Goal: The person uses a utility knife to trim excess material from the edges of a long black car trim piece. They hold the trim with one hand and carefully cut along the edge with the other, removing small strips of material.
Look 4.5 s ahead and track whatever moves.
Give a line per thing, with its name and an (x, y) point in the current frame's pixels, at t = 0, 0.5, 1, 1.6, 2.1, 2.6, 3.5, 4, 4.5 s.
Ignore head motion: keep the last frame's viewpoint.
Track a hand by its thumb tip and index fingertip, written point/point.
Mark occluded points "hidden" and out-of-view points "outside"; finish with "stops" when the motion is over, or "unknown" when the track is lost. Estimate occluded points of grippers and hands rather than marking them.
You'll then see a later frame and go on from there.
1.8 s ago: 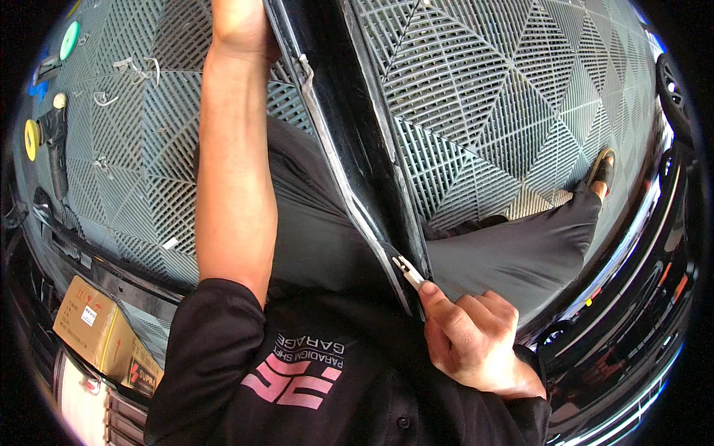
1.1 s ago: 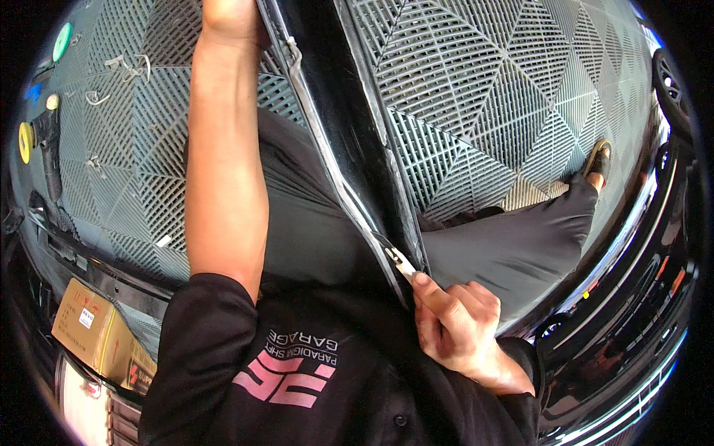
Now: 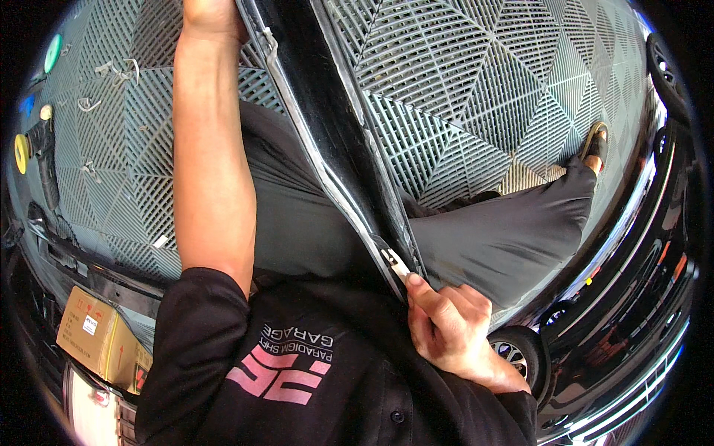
long black car trim piece: (326, 114) (326, 117) (326, 120) (329, 120) (327, 113) (330, 114) (324, 117) (334, 126) (332, 127)
utility knife: (403, 271) (406, 281) (406, 287) (411, 297) (447, 302) (358, 124) (345, 111) (358, 143) (368, 182)
right hand: (421, 296)/(412, 281) (424, 305)/(418, 291) (423, 310)/(419, 298) (424, 319)/(422, 307) (452, 323)/(465, 310) (388, 165)/(381, 130) (382, 144)/(366, 119) (401, 179)/(377, 153) (405, 218)/(386, 196)

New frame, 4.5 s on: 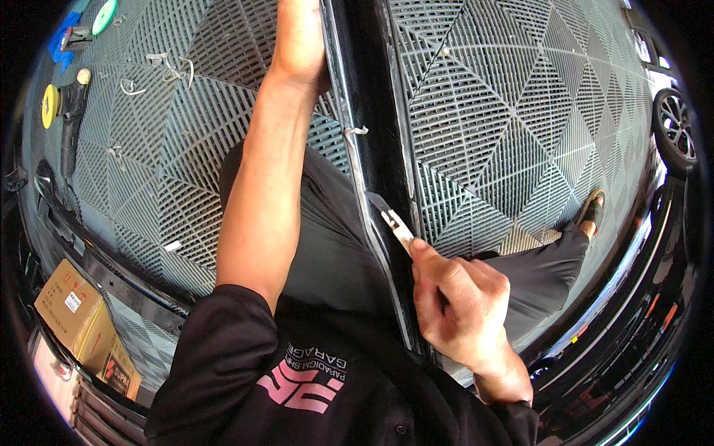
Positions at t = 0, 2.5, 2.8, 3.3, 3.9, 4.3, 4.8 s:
long black car trim piece: (386, 187) (402, 170) (401, 166) (396, 167) (421, 162) (400, 156) (405, 150)
utility knife: (406, 236) (497, 162) (498, 160) (490, 157) (500, 152) (482, 145) (487, 147)
thin gray strip of tape: (351, 135) (351, 135) (353, 120) (354, 120) (377, 195) (328, 133) hidden
left hand: outside/(387, 10) (366, 105)/(350, 121) (400, 137)/(349, 157) (380, 137)/(357, 163) (373, 231)/(357, 241) (390, 133)/(356, 136) (400, 163)/(355, 185)
right hand: (429, 269)/(421, 250) (412, 211)/(445, 149) (415, 209)/(449, 152) (413, 193)/(448, 164) (438, 172)/(468, 164) (413, 176)/(441, 147) (417, 178)/(442, 141)

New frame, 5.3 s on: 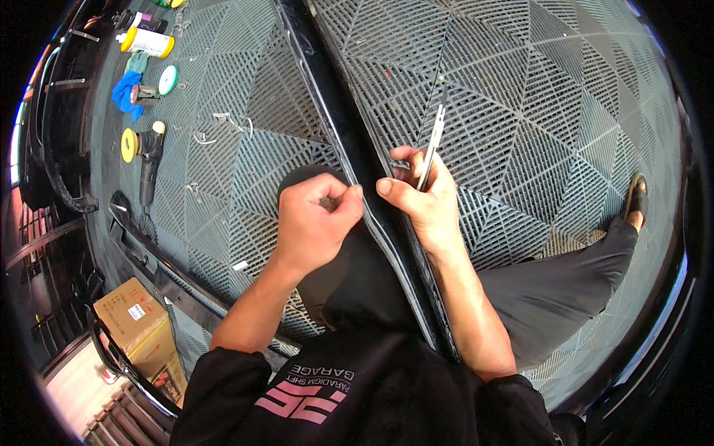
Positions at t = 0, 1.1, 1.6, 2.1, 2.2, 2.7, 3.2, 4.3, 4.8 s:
long black car trim piece: (366, 169) (324, 188) (307, 210) (313, 209) (313, 206) (334, 193) (340, 180) (393, 106) (387, 92)
utility knife: (431, 148) (377, 152) (352, 218) (355, 216) (361, 209) (386, 197) (393, 185) (442, 158) (421, 137)
left hand: (361, 194)/(346, 212) (325, 209)/(319, 232) (310, 226)/(307, 238) (312, 245)/(307, 251) (305, 247)/(302, 256) (269, 208)/(279, 226) (242, 130)/(215, 112) (337, 22)/(380, 36) (340, 35)/(372, 33)
right hand: (380, 184)/(401, 157) (336, 197)/(359, 177) (364, 232)/(376, 239) (346, 247)/(364, 237) (351, 243)/(369, 235) (360, 236)/(372, 229) (365, 221)/(378, 215) (450, 180)/(453, 158) (430, 158)/(437, 137)

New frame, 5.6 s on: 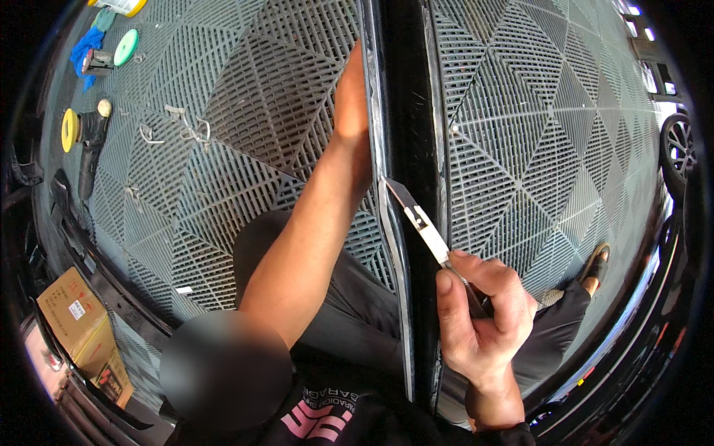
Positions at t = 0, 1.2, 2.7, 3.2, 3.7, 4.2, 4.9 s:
long black car trim piece: (408, 151) (414, 156) hidden hidden hidden (418, 174) (416, 172)
utility knife: (436, 245) (429, 251) (427, 272) (431, 281) (433, 284) (434, 283) (435, 307)
right hand: (445, 274)/(460, 265) (442, 280)/(450, 272) (439, 302)/(447, 290) (441, 307)/(448, 300) (443, 310)/(451, 305) (444, 309)/(451, 302) (444, 326)/(452, 327)

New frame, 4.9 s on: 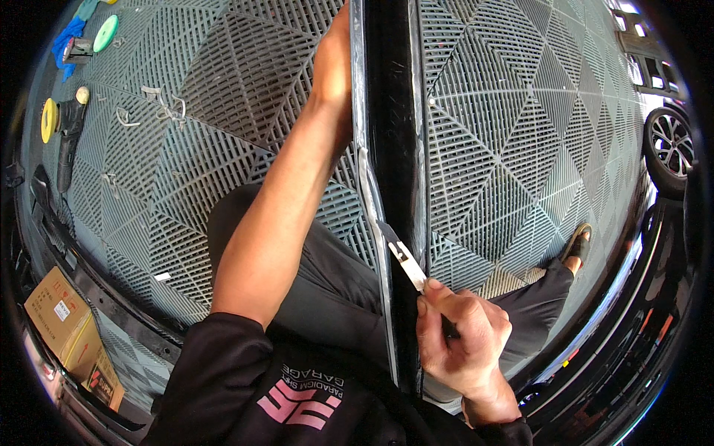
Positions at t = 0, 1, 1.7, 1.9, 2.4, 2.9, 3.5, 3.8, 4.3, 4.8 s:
utility knife: (415, 274) (416, 302) (411, 324) (410, 327) (416, 330) (418, 335) (424, 289) (419, 289) (412, 294) (414, 309)
left hand: (349, 14)/(386, 31) (349, 7)/(387, 31) (351, 5)/(390, 33) (348, 9)/(387, 38) (343, 14)/(383, 47) (339, 12)/(379, 45) (336, 8)/(382, 44) (336, 6)/(381, 43) (339, 6)/(382, 42) (344, 2)/(387, 39)
right hand: (426, 296)/(435, 295) (425, 327)/(431, 322) (417, 347)/(423, 339) (420, 350)/(424, 343) (420, 349)/(430, 344) (425, 353)/(437, 347) (429, 316)/(445, 311) (426, 312)/(439, 307) (421, 316)/(429, 312) (422, 333)/(428, 327)

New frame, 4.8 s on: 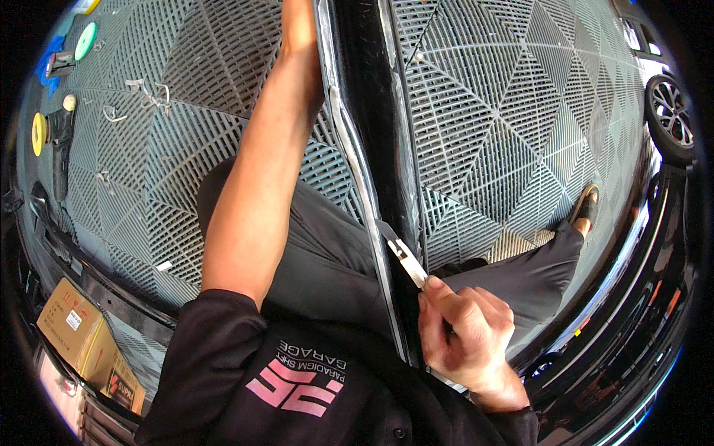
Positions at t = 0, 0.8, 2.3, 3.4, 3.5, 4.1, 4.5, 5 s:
long black car trim piece: (367, 91) (365, 93) (353, 101) (357, 104) (358, 104) (356, 102) (348, 100) (320, 92)
utility knife: (415, 270) (416, 302) (423, 303) (413, 319) (413, 320) (415, 336) (504, 300) (437, 256)
left hand: outside outside outside/(334, 0) outside/(326, 12) outside/(327, 13) outside/(323, 12) outside outside
right hand: (427, 297)/(432, 288) (429, 325)/(433, 322) (425, 324)/(440, 313) (422, 344)/(426, 330) (422, 346)/(426, 333) (426, 355)/(430, 352) (473, 323)/(491, 308) (388, 302)/(420, 261)

